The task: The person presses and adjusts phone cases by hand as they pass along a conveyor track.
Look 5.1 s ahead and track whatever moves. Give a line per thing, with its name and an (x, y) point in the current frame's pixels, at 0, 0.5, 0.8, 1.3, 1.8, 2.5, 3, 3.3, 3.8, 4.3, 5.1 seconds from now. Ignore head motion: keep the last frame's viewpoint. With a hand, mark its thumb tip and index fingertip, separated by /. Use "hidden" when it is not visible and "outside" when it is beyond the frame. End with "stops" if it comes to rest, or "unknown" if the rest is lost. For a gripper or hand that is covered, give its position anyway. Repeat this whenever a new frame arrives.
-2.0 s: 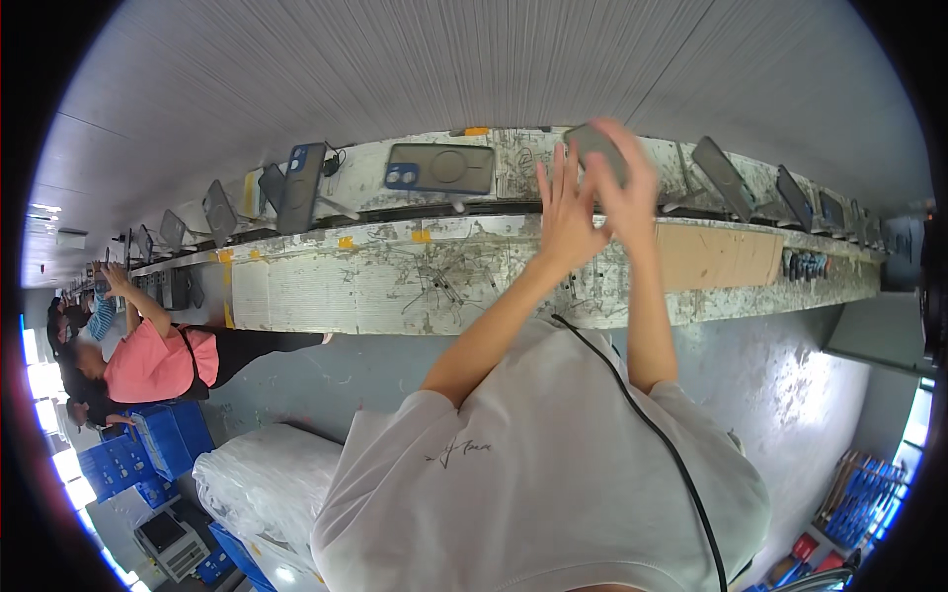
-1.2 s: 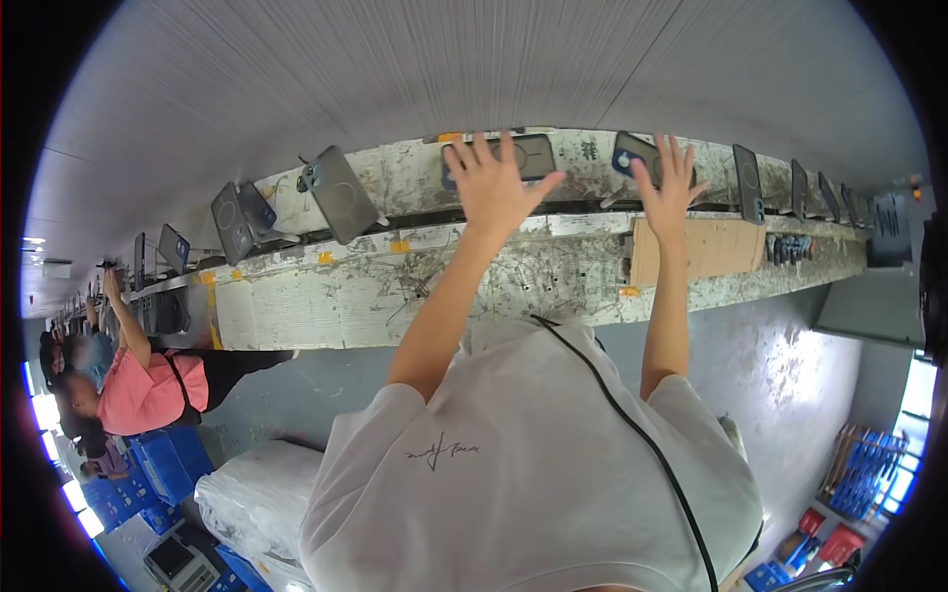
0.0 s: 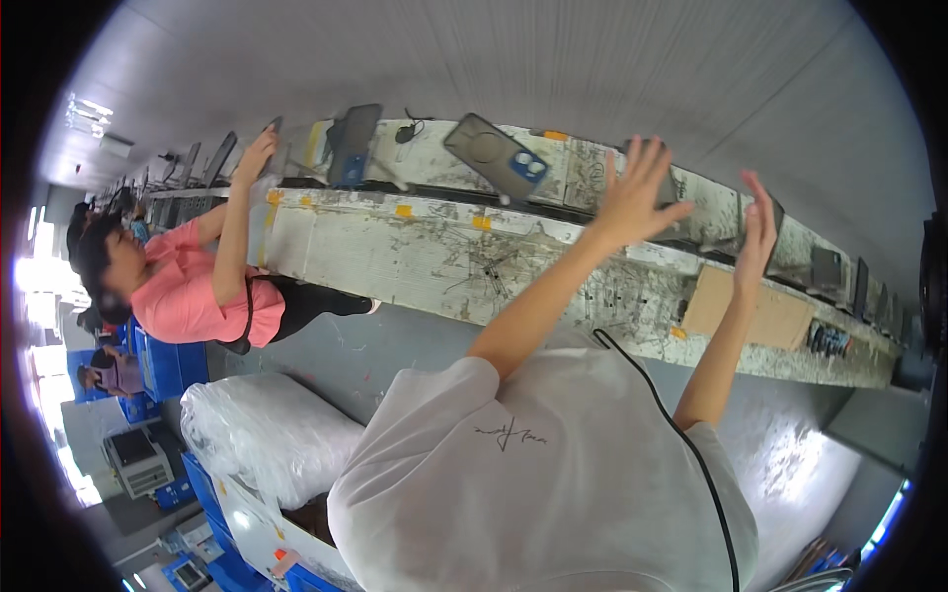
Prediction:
gray phone case: (652, 185) (485, 150) (485, 150) hidden hidden hidden hidden hidden hidden hidden hidden
gray phone case: (760, 229) (645, 180) (577, 156) (421, 147) hidden hidden hidden hidden hidden hidden hidden
gray phone case: hidden (758, 226) (710, 198) (572, 165) (572, 165) hidden hidden hidden hidden hidden hidden
gray phone case: hidden hidden (801, 248) (724, 197) (575, 159) (349, 143) hidden hidden hidden hidden hidden
gray phone case: hidden hidden hidden (800, 249) (707, 202) (469, 153) hidden hidden hidden hidden hidden
gray phone case: hidden hidden hidden hidden (799, 247) (617, 171) (455, 149) hidden hidden hidden hidden
gray phone case: hidden hidden hidden hidden hidden (744, 221) (616, 174) (559, 160) hidden hidden hidden
gray phone case: hidden hidden hidden hidden hidden (820, 255) (748, 222) (731, 205) (560, 156) (405, 136) hidden
gray phone case: hidden hidden hidden hidden hidden hidden (841, 258) (841, 258) (695, 188) (536, 155) hidden
gray phone case: hidden hidden hidden hidden hidden hidden hidden hidden (784, 239) (681, 195) (443, 151)
gray phone case: hidden hidden hidden hidden hidden hidden hidden hidden hidden (785, 236) (622, 170)
gray phone case: hidden hidden hidden hidden hidden hidden hidden hidden hidden (841, 264) (737, 216)
left hand: (687, 220)/(660, 155) (595, 278)/(601, 265) (619, 179)/(610, 133) (723, 255)/(733, 199) (610, 188)/(611, 163) (655, 314)/(673, 283) (639, 179)/(638, 152) (681, 254)/(695, 232) (572, 181)/(579, 165) (685, 272)/(706, 237) (639, 195)/(640, 173)
right hand: (749, 202)/(747, 176) (617, 169)/(646, 145) (698, 196)/(718, 173) (702, 204)/(707, 171) (673, 203)/(703, 164) (588, 195)/(603, 142) (711, 213)/(739, 190) (676, 203)/(692, 170) (652, 191)/(664, 157) (691, 202)/(691, 175) (712, 210)/(730, 185)

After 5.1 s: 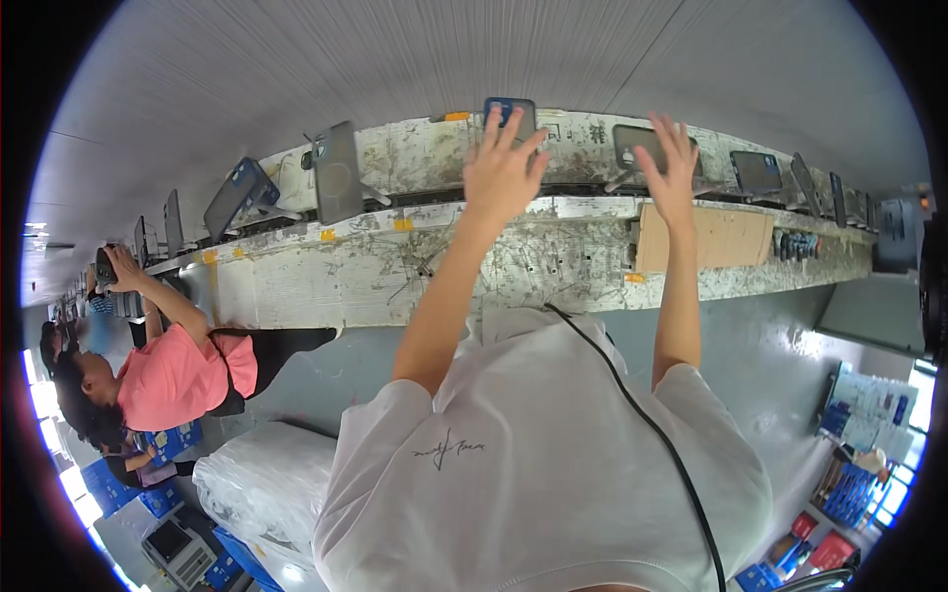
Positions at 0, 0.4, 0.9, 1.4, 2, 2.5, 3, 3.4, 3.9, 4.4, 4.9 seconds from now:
gray phone case: (510, 141) (309, 175) hidden hidden hidden hidden hidden hidden hidden hidden hidden
gray phone case: (655, 151) (462, 155) (302, 173) hidden hidden hidden hidden hidden hidden hidden hidden
gray phone case: (755, 173) (755, 173) (456, 146) (299, 175) hidden hidden hidden hidden hidden hidden hidden
gray phone case: hidden (738, 166) (624, 152) (448, 147) (308, 176) hidden hidden hidden hidden hidden hidden
gray phone case: hidden hidden (739, 169) (739, 169) (468, 142) (308, 173) hidden hidden hidden hidden hidden
gray phone case: hidden hidden hidden (732, 167) (632, 145) (453, 156) (298, 182) hidden hidden hidden hidden
gray phone case: hidden hidden hidden hidden (743, 163) (743, 163) (448, 146) (254, 201) hidden hidden hidden
gray phone case: hidden hidden hidden hidden hidden (737, 163) (613, 151) (396, 161) (396, 161) hidden hidden
gray phone case: hidden hidden hidden hidden hidden hidden (730, 162) (565, 152) (394, 158) (258, 190) hidden
gray phone case: hidden hidden hidden hidden hidden hidden hidden (701, 156) (578, 148) (386, 164) (386, 164)
gray phone case: hidden hidden hidden hidden hidden hidden hidden hidden (703, 154) (703, 154) (387, 151)
gray phone case: hidden hidden hidden hidden hidden hidden hidden hidden hidden (696, 155) (556, 148)
left hand: (546, 156)/(543, 133) (569, 256)/(568, 232) (483, 169)/(481, 129) (598, 269)/(611, 219) (507, 176)/(497, 129) (583, 271)/(598, 231) (490, 173)/(469, 127) (587, 208)/(581, 163) (440, 150)/(415, 123) (579, 229)/(579, 178) (421, 173)/(429, 149)
right hand: (629, 151)/(644, 119) (467, 185)/(456, 145) (594, 165)/(597, 131) (469, 166)/(462, 128) (605, 160)/(612, 121) (446, 172)/(432, 135) (592, 159)/(590, 127) (517, 157)/(502, 117) (553, 167)/(547, 130) (471, 187)/(455, 144) (529, 178)/(526, 142)

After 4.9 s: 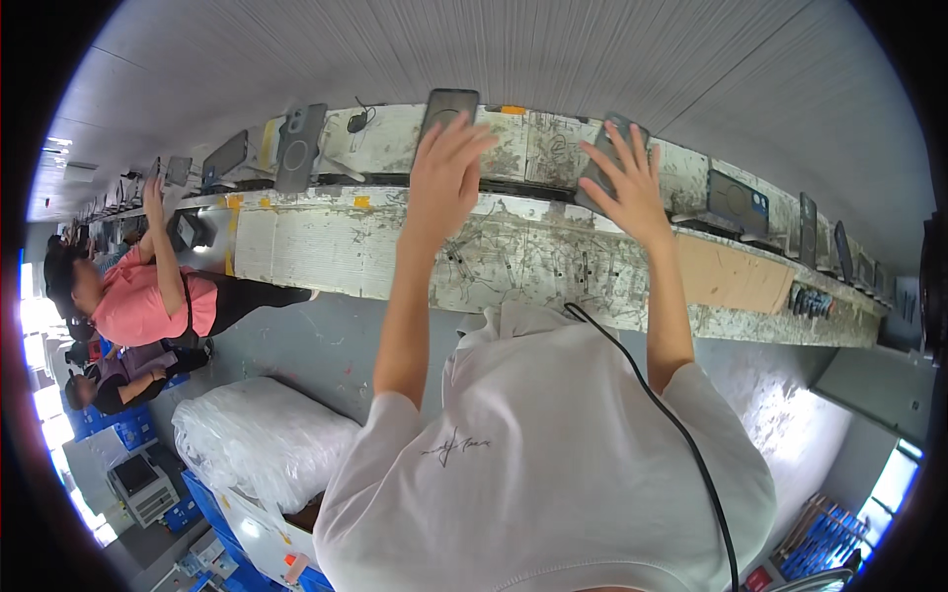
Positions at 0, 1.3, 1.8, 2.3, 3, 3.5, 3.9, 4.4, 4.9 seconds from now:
gray phone case: hidden (535, 143) (362, 137) hidden hidden hidden hidden hidden hidden
gray phone case: hidden (685, 185) (515, 142) (351, 142) hidden hidden hidden hidden hidden
gray phone case: hidden (779, 215) (779, 215) (511, 139) (279, 176) hidden hidden hidden hidden
gray phone case: hidden hidden (774, 216) (671, 174) (405, 163) hidden hidden hidden hidden
gray phone case: hidden hidden hidden (773, 216) (572, 164) (398, 161) (398, 161) hidden hidden
gray phone case: hidden hidden hidden hidden (707, 213) (558, 152) (506, 148) (506, 148) hidden
gray phone case: hidden hidden hidden hidden hidden (703, 187) (703, 187) (520, 142) (345, 133)
gray phone case: hidden hidden hidden hidden hidden hidden (752, 225) (671, 174) (501, 141)
left hand: (477, 159)/(491, 137) (557, 153)/(560, 122) (617, 308)/(632, 282) (540, 168)/(535, 127) (357, 357)/(353, 333) (409, 497)/(380, 503) (400, 459)/(371, 437) (558, 162)/(553, 134) (528, 243)/(527, 252)
right hand: (579, 186)/(581, 150) (663, 164)/(665, 132) (508, 163)/(514, 126) (653, 169)/(667, 141) (546, 168)/(539, 140) (544, 187)/(548, 151) (563, 170)/(576, 139) (649, 189)/(652, 165) (481, 165)/(484, 124)

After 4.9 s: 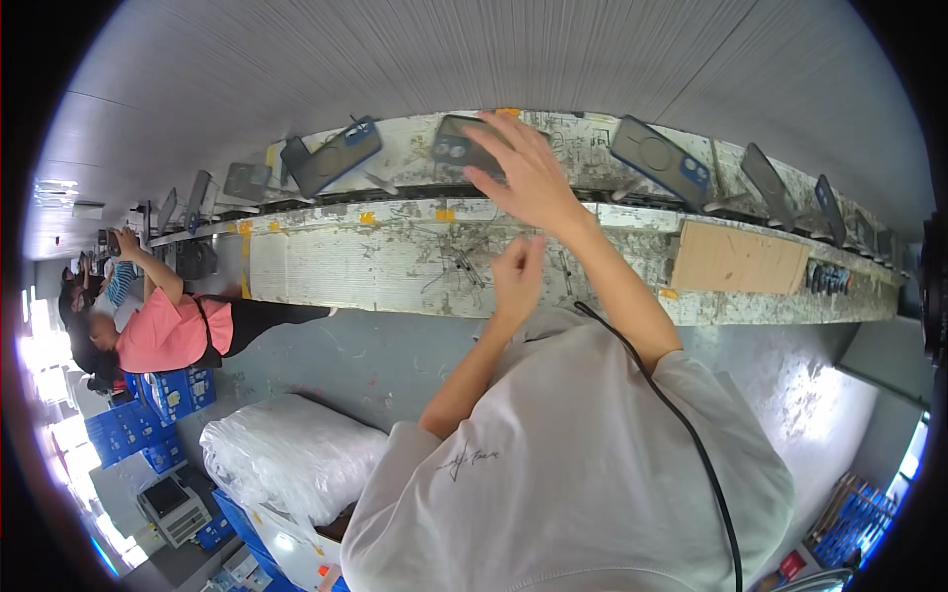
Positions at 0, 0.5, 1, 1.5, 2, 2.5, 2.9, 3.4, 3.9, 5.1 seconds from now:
gray phone case: (486, 148) (329, 165) hidden hidden hidden hidden hidden hidden hidden hidden
gray phone case: (661, 160) (483, 138) (326, 164) hidden hidden hidden hidden hidden hidden hidden
gray phone case: (767, 185) (648, 154) (464, 153) (318, 166) hidden hidden hidden hidden hidden hidden
gray phone case: hidden (766, 188) (766, 188) (466, 147) (312, 169) hidden hidden hidden hidden hidden
gray phone case: hidden hidden (764, 186) (632, 153) (448, 151) (300, 171) hidden hidden hidden hidden
gray phone case: hidden hidden hidden (756, 183) (756, 183) (438, 155) (282, 176) hidden hidden hidden
gray phone case: hidden hidden hidden hidden (750, 180) (610, 157) (403, 154) (403, 154) hidden hidden
gray phone case: hidden hidden hidden hidden hidden (741, 179) (561, 143) (404, 152) (404, 152) hidden
gray phone case: hidden hidden hidden hidden hidden hidden (708, 171) (577, 150) (387, 156) hidden
gray phone case: hidden hidden hidden hidden hidden hidden hidden (718, 174) (554, 142) hidden
left hand: (531, 245)/(531, 254) (515, 163)/(507, 126) (582, 290)/(584, 271) (493, 163)/(484, 135) (586, 259)/(582, 235) (474, 165)/(423, 128) (583, 199)/(549, 144) (434, 204)/(412, 192) (588, 196)/(524, 121) (627, 208)/(634, 170)
right hand: (472, 172)/(471, 131) (614, 164)/(618, 131) (461, 175)/(450, 132) (616, 174)/(610, 139) (452, 182)/(447, 142) (580, 166)/(602, 125) (535, 154)/(538, 111) (571, 184)/(576, 127) (526, 179)/(522, 123) (518, 168)/(508, 124)

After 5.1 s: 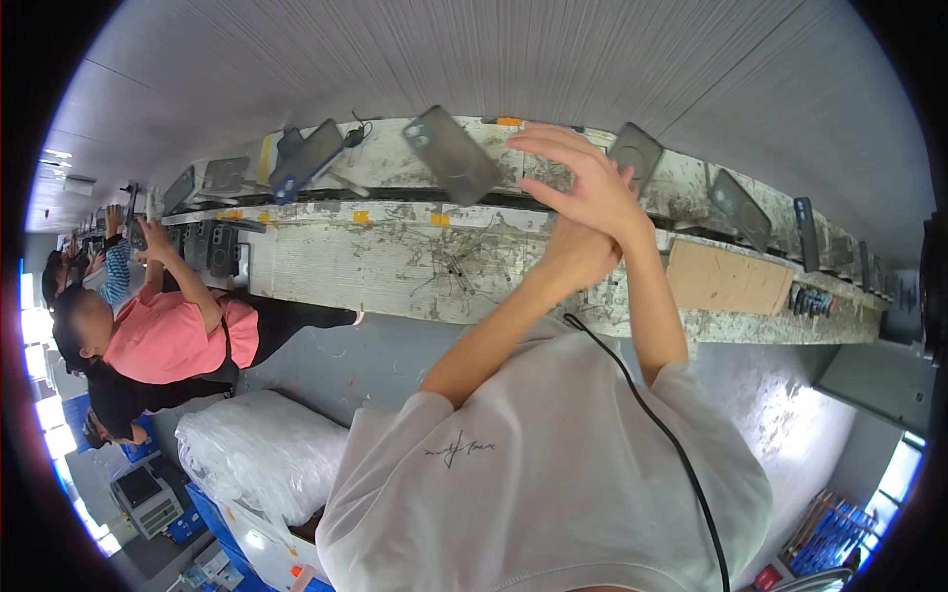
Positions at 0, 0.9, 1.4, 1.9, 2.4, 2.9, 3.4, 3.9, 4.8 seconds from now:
gray phone case: hidden (570, 166) (399, 157) (399, 157) hidden hidden hidden hidden hidden
gray phone case: hidden (714, 192) (570, 156) (388, 163) (388, 163) hidden hidden hidden hidden
gray phone case: hidden hidden (706, 193) (562, 168) (383, 152) (383, 152) hidden hidden hidden
gray phone case: hidden hidden hidden (707, 193) (554, 164) (374, 159) hidden hidden hidden
gray phone case: hidden hidden hidden hidden (704, 199) (550, 146) (373, 154) (373, 154) hidden
gray phone case: hidden hidden hidden hidden hidden (687, 189) (538, 154) (365, 160) hidden
gray phone case: hidden hidden hidden hidden hidden hidden (692, 192) (528, 159) (339, 158)
gray phone case: hidden hidden hidden hidden hidden hidden (782, 230) (677, 188) (505, 145)
gray phone case: hidden hidden hidden hidden hidden hidden hidden (778, 223) (653, 183)
left hand: (627, 226)/(636, 188) (605, 208)/(612, 162) (444, 214)/(439, 197) (598, 190)/(569, 139) (473, 226)/(470, 214) (584, 170)/(587, 136) (568, 296)/(577, 280) (574, 178)/(517, 126) (497, 155)/(504, 128)
right hand: (527, 179)/(520, 135) (647, 163)/(653, 124) (536, 164)/(560, 128) (657, 176)/(667, 154) (505, 165)/(522, 138) (718, 182)/(709, 161) (494, 168)/(488, 134) (680, 172)/(674, 141) (675, 161)/(658, 134)

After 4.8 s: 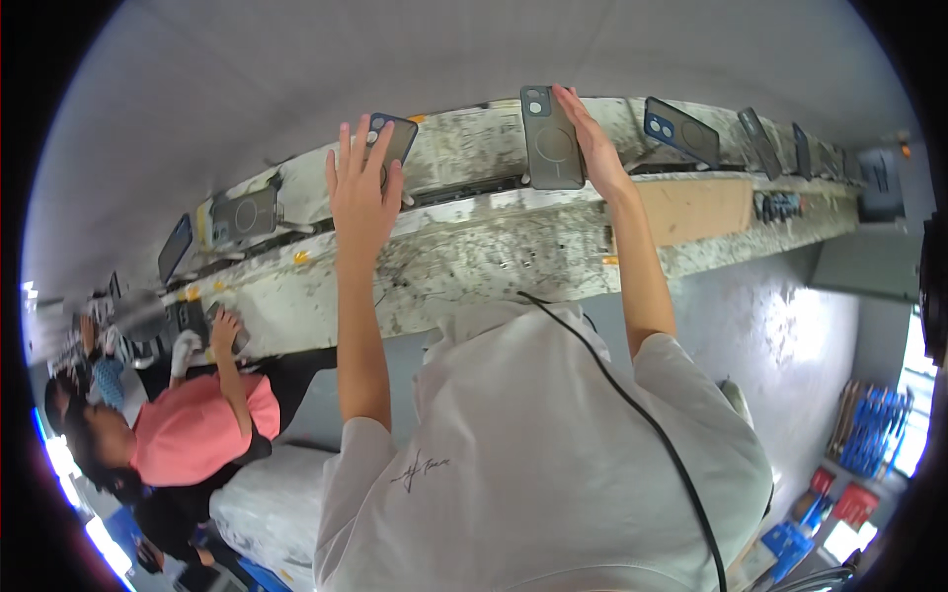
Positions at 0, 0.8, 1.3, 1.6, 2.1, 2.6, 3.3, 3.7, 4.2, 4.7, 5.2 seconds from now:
gray phone case: (552, 138) (307, 181) hidden hidden hidden hidden hidden hidden hidden hidden hidden
gray phone case: (681, 132) (469, 146) (292, 183) hidden hidden hidden hidden hidden hidden hidden hidden
gray phone case: hidden (633, 133) (456, 141) (385, 162) (385, 162) hidden hidden hidden hidden hidden hidden
gray phone case: hidden hidden (624, 134) (558, 129) (372, 168) (372, 168) hidden hidden hidden hidden hidden
gray phone case: hidden hidden hidden (687, 133) (556, 134) (364, 180) (184, 257) hidden hidden hidden hidden
gray phone case: hidden hidden hidden hidden (688, 135) (545, 136) (271, 206) hidden hidden hidden hidden
gray phone case: hidden hidden hidden hidden hidden (682, 134) (415, 161) (249, 221) hidden hidden hidden
gray phone case: hidden hidden hidden hidden hidden hidden (595, 136) (383, 166) (239, 231) hidden hidden
gray phone case: hidden hidden hidden hidden hidden hidden (713, 140) (553, 128) (371, 178) (371, 178) hidden
gray phone case: hidden hidden hidden hidden hidden hidden hidden (688, 138) (688, 138) (362, 180) (232, 227)
gray phone case: hidden hidden hidden hidden hidden hidden hidden hidden (683, 137) (532, 133) (356, 175)
gray phone case: hidden hidden hidden hidden hidden hidden hidden hidden hidden (673, 132) (526, 145)
left hand: (390, 161)/(388, 133) (448, 208)/(453, 187) (441, 243)/(448, 229) (413, 226)/(424, 214) (578, 168)/(589, 132) (426, 183)/(421, 157) (525, 256)/(530, 232) (410, 159)/(377, 138) (544, 238)/(534, 191) (407, 172)/(385, 150) (567, 218)/(563, 179)
right hand: (577, 107)/(555, 86) (558, 129)/(571, 102) (429, 161)/(427, 122) (534, 133)/(541, 105) (526, 145)/(516, 123) (506, 145)/(526, 108) (414, 194)/(399, 160) (541, 138)/(534, 111) (442, 192)/(423, 157) (518, 132)/(528, 101) (520, 131)/(509, 108)

